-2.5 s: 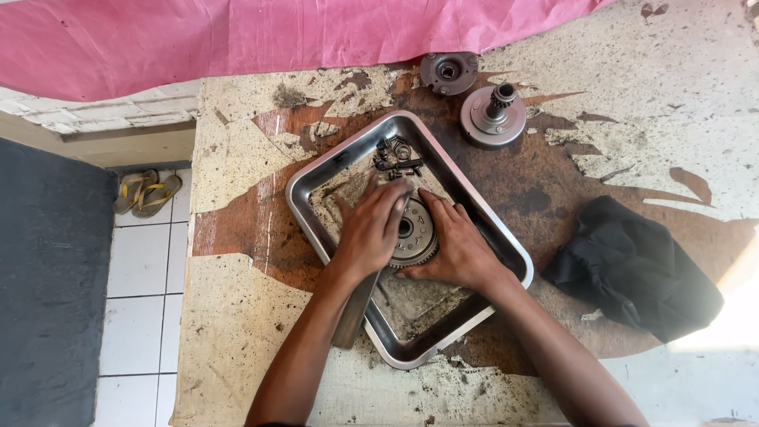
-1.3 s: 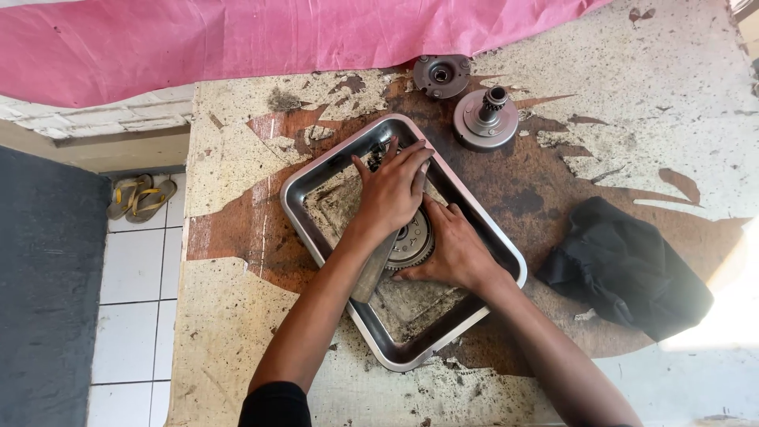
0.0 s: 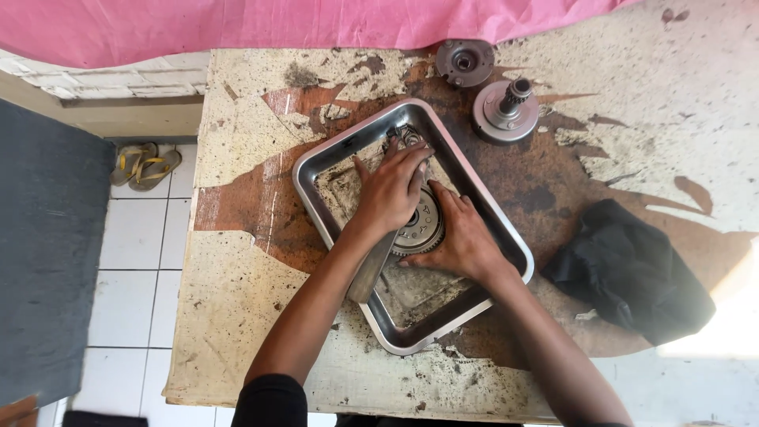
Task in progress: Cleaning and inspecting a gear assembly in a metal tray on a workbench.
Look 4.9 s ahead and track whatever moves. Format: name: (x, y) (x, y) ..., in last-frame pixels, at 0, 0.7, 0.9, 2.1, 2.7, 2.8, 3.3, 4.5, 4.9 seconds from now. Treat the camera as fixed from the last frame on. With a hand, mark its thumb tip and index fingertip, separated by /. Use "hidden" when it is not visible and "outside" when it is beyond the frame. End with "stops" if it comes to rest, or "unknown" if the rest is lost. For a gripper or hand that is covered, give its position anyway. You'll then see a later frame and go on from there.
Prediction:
flat metal file: (389, 237) (391, 231) (375, 258) (386, 234) (388, 224) (384, 225) (348, 250) (370, 258) (380, 242)
left hand: (421, 168)/(434, 153) (422, 159)/(431, 143) (403, 190)/(414, 174) (413, 165)/(421, 154) (418, 154)/(417, 142) (414, 158)/(416, 138) (364, 190)/(357, 161) (408, 200)/(414, 174) (417, 181)/(432, 167)

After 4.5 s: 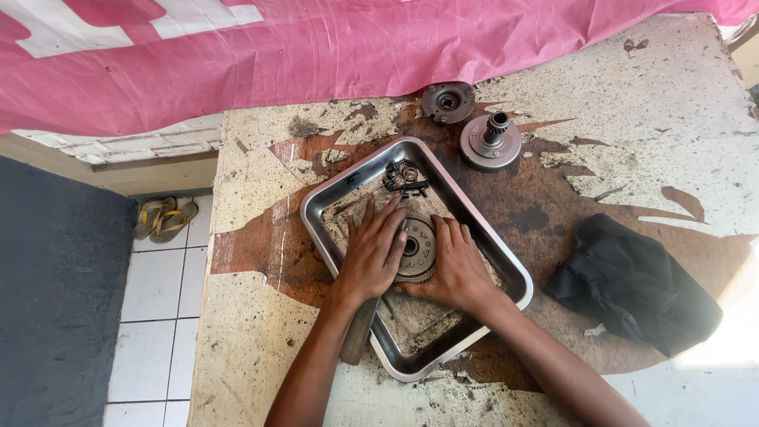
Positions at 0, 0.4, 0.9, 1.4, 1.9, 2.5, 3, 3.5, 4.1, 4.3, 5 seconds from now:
flat metal file: (372, 292) (382, 276) (391, 254) (388, 261) (376, 285) (376, 292) (371, 299) (383, 262) (383, 272) (388, 266) (384, 280)
left hand: (404, 234)/(409, 209) (412, 216)/(425, 201) (419, 193)/(428, 183) (419, 199)/(428, 187) (402, 222)/(411, 210) (396, 225)/(404, 214) (400, 233)/(409, 220) (413, 201)/(423, 191) (413, 204)/(422, 197) (417, 203)/(425, 194) (413, 215)/(420, 208)

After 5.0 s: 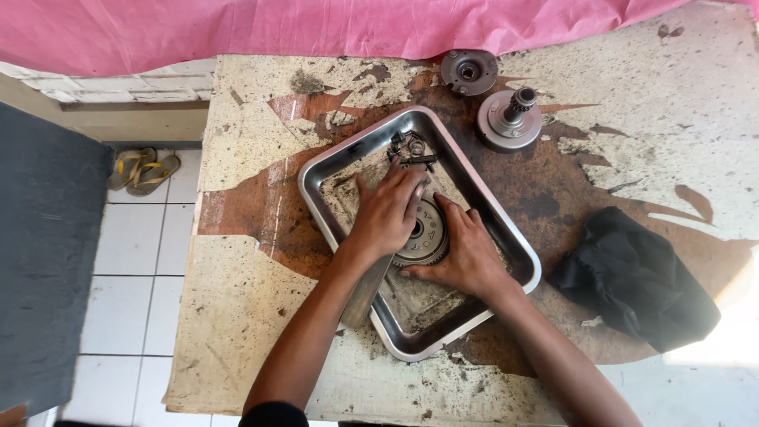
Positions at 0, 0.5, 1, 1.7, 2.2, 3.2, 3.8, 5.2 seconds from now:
flat metal file: (383, 257) (392, 238) (385, 266) (398, 249) (380, 278) (384, 263) (392, 254) (374, 270)
left hand: (420, 191)/(428, 183) (423, 171)/(432, 160) (410, 194)/(419, 179) (428, 183)/(439, 168) (414, 212)/(423, 196) (415, 197)/(427, 185) (424, 188)/(433, 178) (409, 204)/(422, 192)

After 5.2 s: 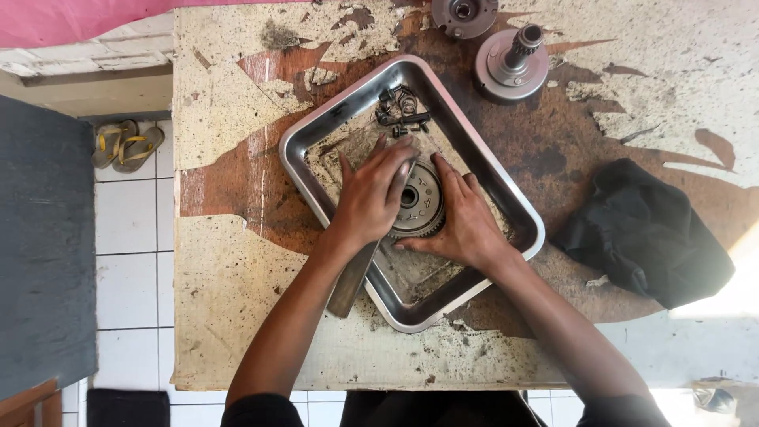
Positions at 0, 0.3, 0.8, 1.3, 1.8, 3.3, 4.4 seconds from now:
flat metal file: (369, 240) (373, 239) (363, 266) (375, 238) (386, 202) (329, 235) (348, 256)
large toothed metal gear: (408, 200) (409, 200) (405, 200) (406, 199) (406, 196) (390, 199) (401, 190)
left hand: (404, 167)/(417, 153) (409, 168)/(423, 154) (389, 193)/(401, 175) (402, 164)/(413, 146) (419, 121)/(430, 107) (350, 165)/(344, 130) (380, 189)/(383, 153)

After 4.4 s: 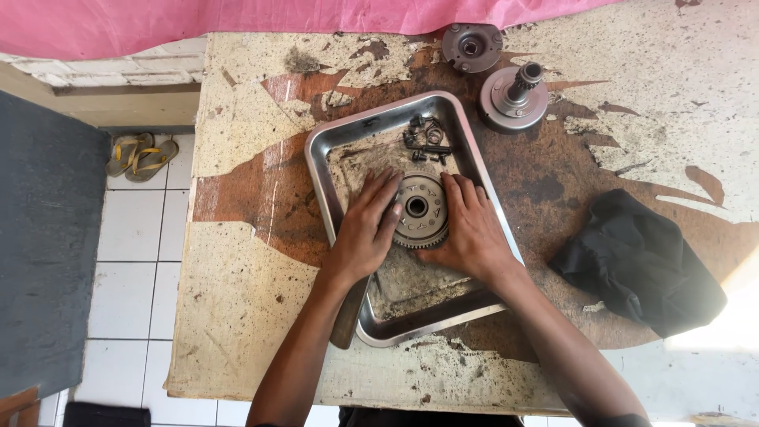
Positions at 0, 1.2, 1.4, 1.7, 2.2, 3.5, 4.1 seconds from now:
flat metal file: (365, 269) (371, 246) (367, 254) (386, 217) (389, 233) (401, 215) (397, 227)
left hand: (399, 207)/(402, 175) (408, 183)/(420, 161) (401, 190)/(412, 160) (415, 151)/(429, 144) (422, 165)/(433, 161) (437, 149)/(448, 135) (422, 164)/(438, 150)

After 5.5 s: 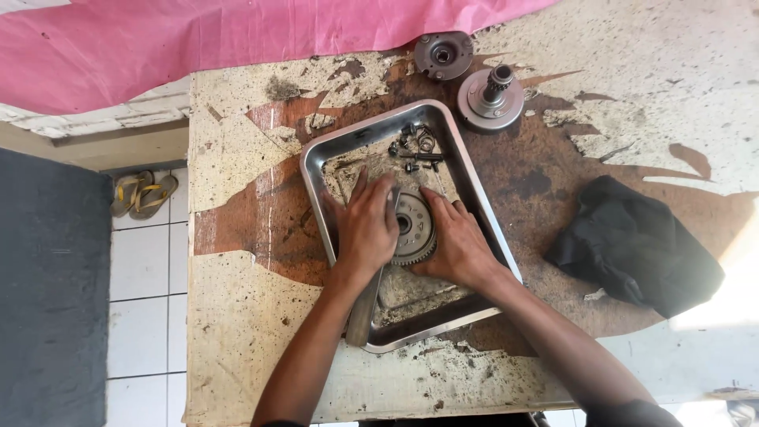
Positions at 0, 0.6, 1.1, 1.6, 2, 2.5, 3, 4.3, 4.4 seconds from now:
flat metal file: (375, 268) (375, 283) (375, 278) (380, 254) (389, 227) (385, 245) (373, 272) (375, 265) (371, 239)
left hand: (389, 200)/(398, 180) (387, 220)/(397, 202) (388, 211)/(399, 196) (395, 188)/(404, 167) (408, 165)/(414, 150) (403, 179)/(412, 165) (388, 205)/(398, 189) (379, 197)/(391, 186) (378, 168)/(388, 158)

